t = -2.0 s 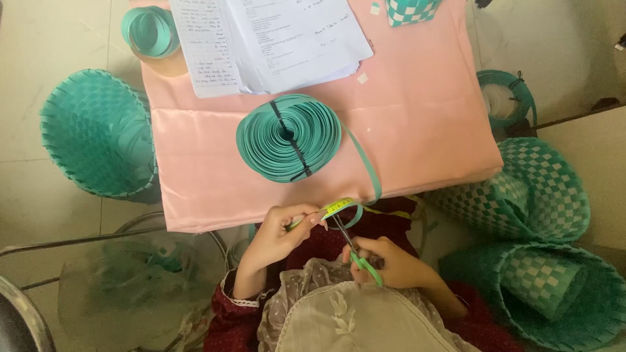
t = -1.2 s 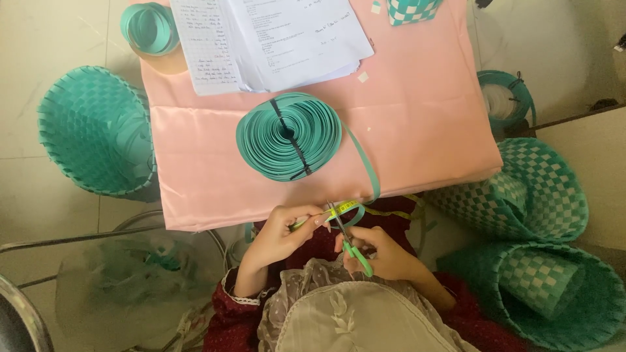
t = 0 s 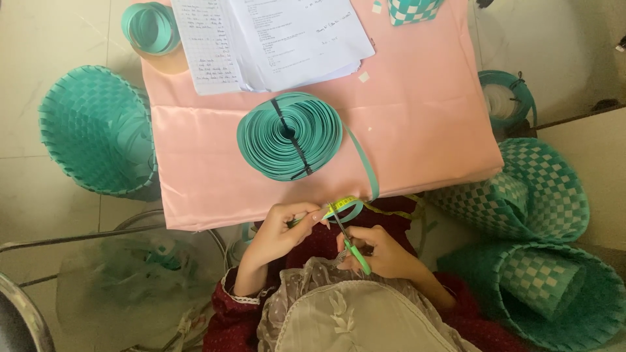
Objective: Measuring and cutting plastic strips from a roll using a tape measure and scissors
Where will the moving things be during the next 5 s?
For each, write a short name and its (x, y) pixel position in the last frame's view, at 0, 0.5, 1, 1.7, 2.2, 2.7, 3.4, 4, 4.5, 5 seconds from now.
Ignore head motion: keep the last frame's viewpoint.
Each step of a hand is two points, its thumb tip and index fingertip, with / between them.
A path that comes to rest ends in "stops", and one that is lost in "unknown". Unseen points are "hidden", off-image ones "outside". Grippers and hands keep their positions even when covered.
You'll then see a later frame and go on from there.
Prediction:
green-handled scissors: (347, 241) (348, 240) (346, 240) (345, 238) (345, 238) (344, 237) (345, 237) (344, 237) (342, 237) (356, 228)
yellow tape measure: (340, 204) (389, 209) (300, 220) (301, 219) (302, 220) (303, 220) (303, 221) (304, 223) (302, 223) (302, 217)
cut teal plastic strip: hidden (317, 216) (327, 213) stops
left hand: (316, 211)/(327, 223) (307, 204)/(327, 207) (322, 216)/(330, 221) (322, 215)/(330, 220) (323, 215)/(331, 222) (325, 216)/(335, 223) (324, 216)/(334, 223) (325, 220)/(333, 225) (325, 218)/(333, 224) (324, 214)/(333, 215)
right hand: (337, 265)/(341, 257) (336, 263)/(340, 254) (335, 264)/(335, 251) (333, 262)/(332, 248) (333, 262)/(331, 248) (334, 259)/(330, 247) (335, 261)/(335, 246) (334, 261)/(333, 247) (333, 261)/(332, 247) (342, 246)/(340, 230)

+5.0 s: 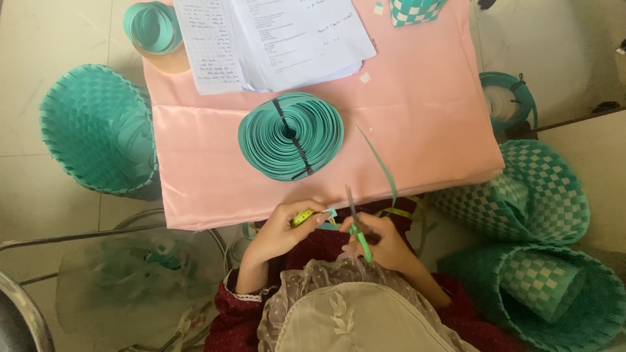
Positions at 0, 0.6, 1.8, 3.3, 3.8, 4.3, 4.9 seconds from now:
green-handled scissors: (357, 227) (398, 191) (420, 158) (413, 123) stops
yellow tape measure: (303, 216) (262, 230) (332, 216) stops
cut teal plastic strip: (331, 213) (271, 224) hidden hidden hidden hidden hidden
left hand: (326, 213)/(335, 214) (279, 237)/(289, 219) outside (248, 172)/(218, 140) (292, 199)/(222, 129) (297, 191)/(223, 127) (290, 186)/(223, 129)
right hand: (343, 245)/(341, 229) (376, 203)/(377, 188) (401, 159)/(400, 154) (426, 127)/(438, 113) (412, 154)/(418, 141) (353, 132)/(343, 114) (328, 91)/(320, 88)

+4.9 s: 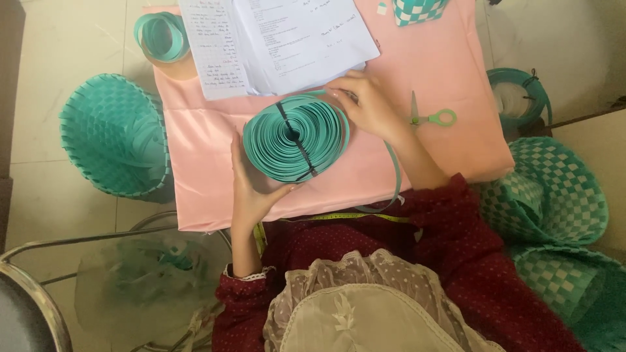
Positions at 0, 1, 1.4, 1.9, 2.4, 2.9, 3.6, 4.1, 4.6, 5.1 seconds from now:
left hand: (296, 187)/(229, 132) (295, 187)/(229, 131) (294, 186)/(228, 132) (297, 186)/(226, 132) (297, 202)/(248, 180) (291, 217)/(281, 219) (239, 218)/(228, 227) (265, 240)/(256, 244) (154, 316)/(168, 297) (230, 261)/(227, 264)
right hand: (332, 92)/(323, 89) (319, 98)/(314, 92) (324, 94)/(319, 88) (326, 86)/(318, 85) (344, 171)/(339, 161) (330, 183)/(333, 168) (329, 210)/(332, 210) (321, 277)/(323, 273) (374, 249)/(387, 250) (367, 207)/(367, 204)

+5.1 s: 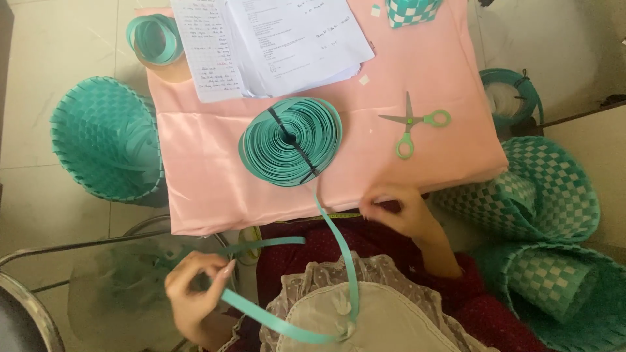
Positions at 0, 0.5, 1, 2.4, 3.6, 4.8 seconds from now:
left hand: (226, 264)/(224, 268) (240, 257)/(234, 244) (275, 220)/(253, 192) (306, 193)/(297, 163) (309, 198)/(295, 164) (306, 191)/(295, 162)
right hand: (362, 208)/(363, 205) (340, 141)/(341, 146) (340, 127)/(342, 120) (389, 116)/(388, 101) (363, 159)/(360, 155) (435, 135)/(446, 134)

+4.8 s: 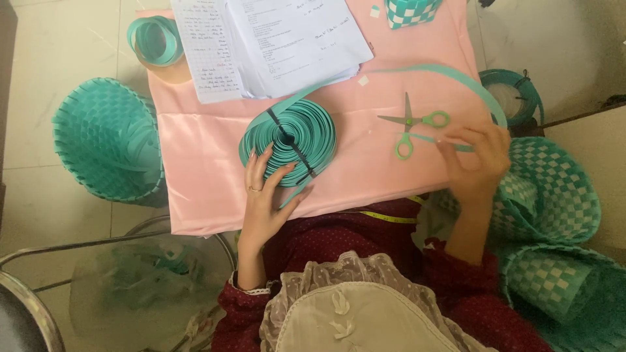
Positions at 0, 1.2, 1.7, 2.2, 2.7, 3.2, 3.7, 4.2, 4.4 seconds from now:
left hand: (305, 193)/(294, 163) (303, 192)/(294, 165) (302, 192)/(292, 165) (304, 193)/(293, 166) (301, 190)/(292, 167) (310, 191)/(297, 162) (316, 169)/(294, 143) (308, 175)/(283, 137) (306, 169)/(284, 133)
right hand: (434, 136)/(445, 135) (361, 173)/(360, 153) (358, 172)/(358, 166) (436, 152)/(442, 153) (502, 149)/(488, 159) (471, 155)/(461, 160) (455, 158)/(448, 162) stops

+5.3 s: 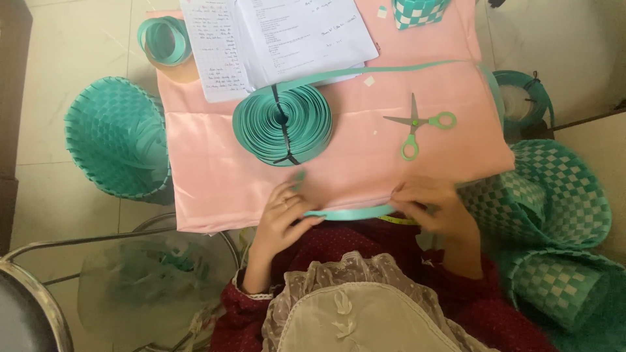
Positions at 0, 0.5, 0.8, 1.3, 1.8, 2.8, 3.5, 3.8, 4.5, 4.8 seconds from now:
yellow tape measure: (394, 220) (394, 220) (394, 220) (297, 229) (324, 205) (370, 203) (393, 210) (316, 225) (323, 234) (328, 234)
left hand: (321, 220)/(317, 209) (293, 193)/(288, 190) (292, 191)/(287, 190) (290, 191)/(285, 188) (310, 202)/(320, 192) (304, 222)/(304, 209) (299, 223)/(305, 219) (316, 228)/(320, 226) (316, 223)/(330, 228) (310, 228)/(330, 229)
right hand: (392, 200)/(389, 201) (339, 233)/(341, 225) (285, 232)/(279, 214) (298, 233)/(293, 230) (331, 207)/(326, 203) (469, 186)/(463, 197) (454, 169)/(459, 160) (322, 229)/(317, 208) (322, 237)/(326, 230) (330, 236)/(338, 238)

